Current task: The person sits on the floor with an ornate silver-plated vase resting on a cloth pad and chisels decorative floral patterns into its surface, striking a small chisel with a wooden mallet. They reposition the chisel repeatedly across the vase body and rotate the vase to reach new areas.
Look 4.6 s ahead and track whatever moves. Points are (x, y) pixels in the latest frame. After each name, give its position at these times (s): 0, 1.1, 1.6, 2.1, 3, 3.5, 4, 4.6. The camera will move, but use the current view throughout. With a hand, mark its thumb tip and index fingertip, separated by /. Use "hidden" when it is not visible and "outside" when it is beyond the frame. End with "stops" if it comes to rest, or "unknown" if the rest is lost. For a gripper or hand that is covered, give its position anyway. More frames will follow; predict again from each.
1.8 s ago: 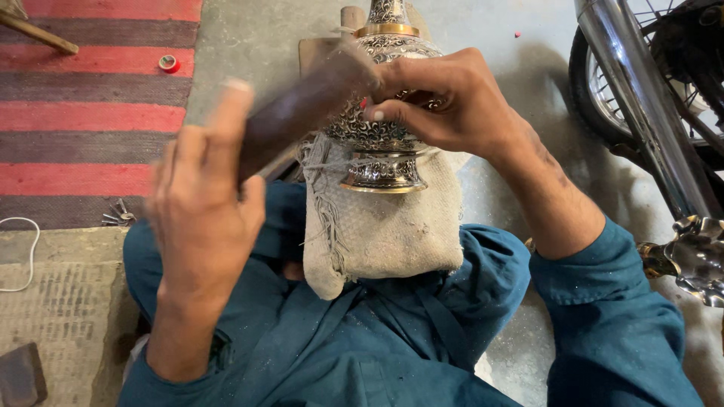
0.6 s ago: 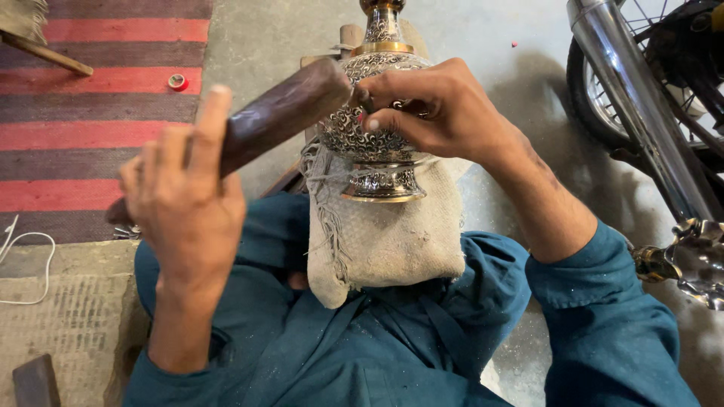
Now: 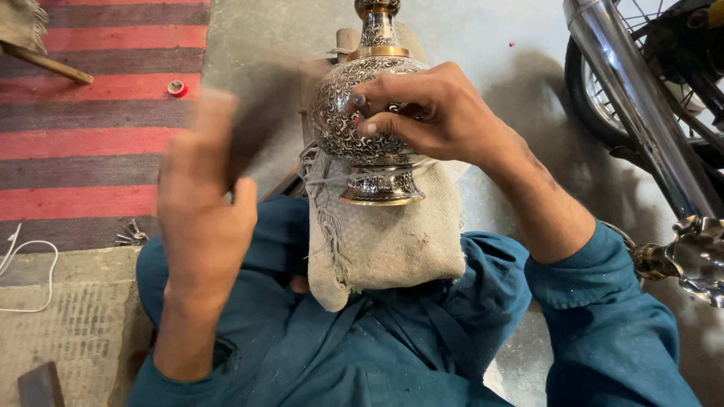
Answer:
dark wooden mallet: (251, 130) (273, 148) (230, 146) (267, 132) (267, 124) (264, 121) (246, 116) (232, 112)
small metal chisel with red tape: (359, 106) (366, 117) (380, 96) (373, 97) (371, 100) stops
left hand: (236, 180)/(223, 103) (242, 177)/(238, 115) (255, 192)/(204, 124) (264, 190)/(231, 107) (235, 153)/(241, 77) (232, 154)/(240, 74) (222, 133)/(218, 66) (244, 165)/(204, 96)
right hand: (368, 127)/(353, 98) (372, 130)/(358, 106) (377, 119)/(369, 90) (374, 122)/(366, 91) (371, 122)/(372, 107) (372, 122)/(362, 101) (371, 127)/(365, 108) (372, 124)/(366, 92)

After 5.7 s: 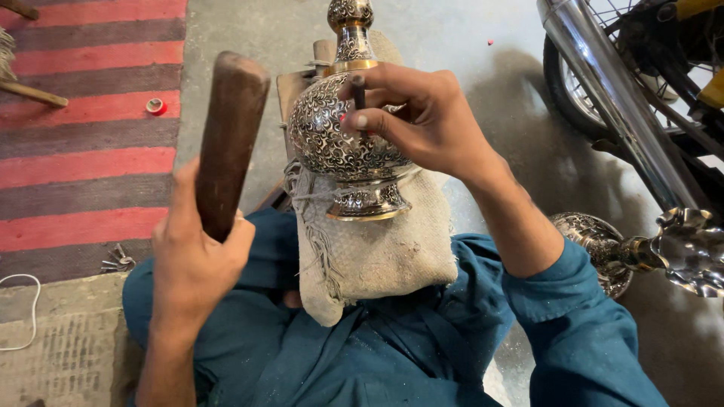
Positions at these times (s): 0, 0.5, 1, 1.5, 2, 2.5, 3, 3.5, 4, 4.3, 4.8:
dark wooden mallet: (226, 164) (206, 165) (245, 215) (222, 175) (241, 140) (188, 137) (235, 146) (245, 140) (228, 137) (246, 140) (221, 126)
small metal chisel with red tape: (358, 95) (435, 76) (352, 112) (343, 116) (342, 113) (343, 117) (344, 115) (348, 118) (347, 110) stops
left hand: (233, 212)/(206, 153) (244, 219)/(215, 182) (295, 232)/(272, 209) (255, 214)/(217, 174) (213, 184)/(196, 112) (218, 179)/(157, 113) (223, 191)/(207, 119) (219, 184)/(208, 114) (233, 193)/(199, 128) (218, 182)/(216, 110) (203, 166)/(176, 85)
right hand: (358, 121)/(349, 92) (420, 88)/(420, 75) (355, 134)/(345, 103) (352, 140)/(338, 108) (349, 140)/(332, 106) (353, 138)/(336, 106) (353, 140)/(337, 110) (360, 134)/(342, 115) (349, 134)/(337, 98) (352, 136)/(342, 112) (356, 131)/(340, 100)

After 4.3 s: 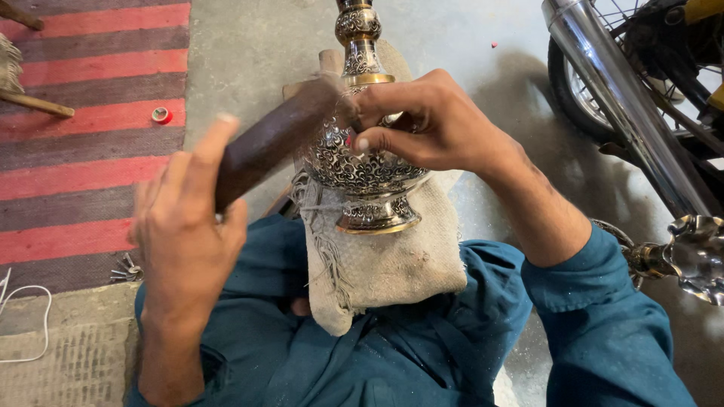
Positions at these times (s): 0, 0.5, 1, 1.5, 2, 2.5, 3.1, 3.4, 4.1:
dark wooden mallet: (255, 158) (230, 148) (232, 148) (194, 133) (214, 117) (230, 126) (236, 158) (283, 277) (318, 260)
small metal chisel with red tape: (354, 122) (353, 121) (355, 113) (355, 117) (354, 117) (352, 116) (366, 101) (500, 95) (430, 58)
left hand: (225, 194)/(223, 125) (209, 180)/(183, 102) (213, 194)/(198, 120) (229, 189)/(183, 124) (230, 176)/(186, 84) (236, 172)/(213, 88) (215, 210)/(207, 149) (278, 321)/(268, 274) (282, 94)/(280, 72)
right hand: (359, 147)/(348, 124) (362, 142)/(346, 111) (357, 139)/(349, 124) (358, 142)/(351, 108) (360, 139)/(349, 110) (359, 137)/(344, 104) (371, 125)/(357, 97) (500, 97)/(503, 83) (435, 34)/(431, 28)

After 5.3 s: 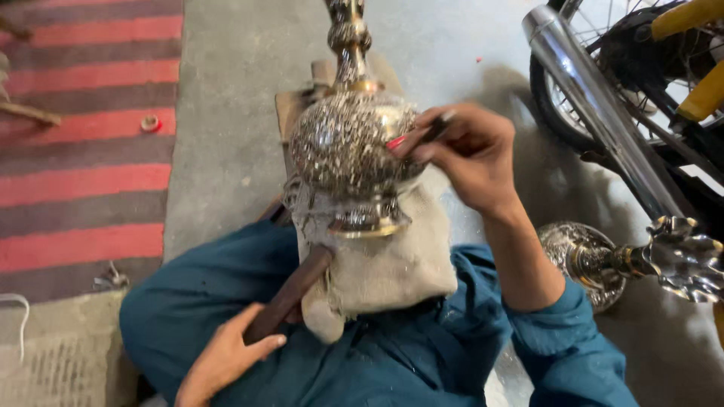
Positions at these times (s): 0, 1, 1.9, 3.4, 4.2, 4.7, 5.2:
dark wooden mallet: (285, 301) (255, 227) (226, 227) (235, 208) (239, 217) (281, 210) (289, 197)
small metal chisel with red tape: (428, 133) (365, 147) hidden hidden (373, 142) hidden hidden
left hand: (286, 335)/(275, 318) (245, 252)/(211, 192) (198, 206)/(217, 163) (212, 197)/(223, 155) (254, 251)/(214, 199) (227, 220)/(233, 169) (228, 208)/(231, 148)
right hand: (418, 151)/(419, 125) (364, 151)/(356, 136) (356, 155)/(354, 145) (354, 158)/(351, 150) (369, 151)/(362, 139) (371, 156)/(369, 143) (370, 155)/(374, 149)

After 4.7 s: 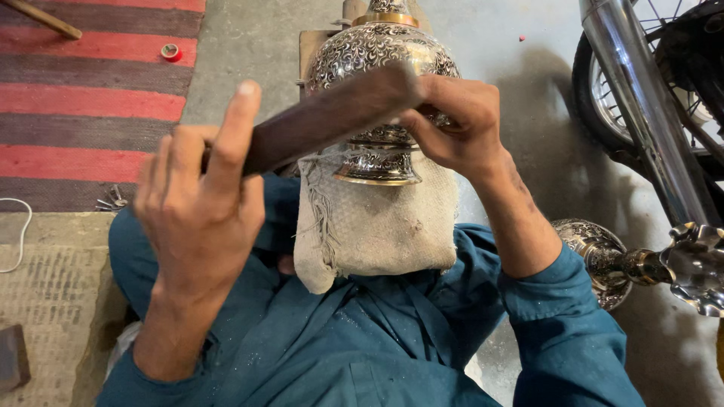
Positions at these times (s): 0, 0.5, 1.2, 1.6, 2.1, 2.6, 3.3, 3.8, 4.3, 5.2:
dark wooden mallet: (288, 136) (299, 111) (282, 94) (285, 114) (279, 112) (253, 116) (263, 114) (260, 115) (249, 113) (245, 154)
left hand: (233, 152)/(245, 92) (235, 136)/(244, 61) (209, 112)/(239, 50) (232, 135)/(227, 68) (220, 134)/(223, 63) (210, 123)/(223, 71) (212, 117)/(224, 63) (214, 123)/(219, 70) (210, 120)/(209, 57) (256, 191)/(229, 148)
right hand: (392, 111)/(393, 96) (391, 111)/(397, 104) (382, 112)/(391, 108) (393, 112)/(391, 104) (380, 114)/(378, 104) (371, 116)/(373, 109) (369, 122)/(365, 109) (371, 121)/(365, 105) (372, 115)/(363, 99) (381, 113)/(375, 87)

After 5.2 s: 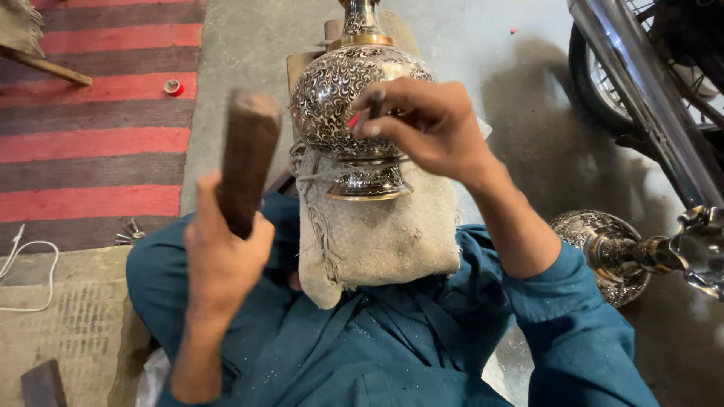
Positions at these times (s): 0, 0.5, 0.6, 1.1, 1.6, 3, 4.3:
dark wooden mallet: (246, 179) (262, 152) (274, 151) (228, 203) (258, 224) (258, 153) (204, 139)
small metal chisel with red tape: (373, 107) (367, 116) (367, 118) (459, 39) (378, 107) hidden (354, 111)
left hand: (259, 212)/(229, 175) (251, 203)/(213, 137) (237, 185)/(219, 116) (254, 226)/(225, 197) (317, 243)/(282, 211) (211, 173)/(212, 114) (225, 184)/(174, 112)
right hand: (367, 127)/(358, 104) (366, 124)/(357, 107) (366, 128)/(357, 110) (442, 58)/(437, 28) (379, 124)/(365, 98) (365, 137)/(355, 123) (359, 131)/(345, 95)

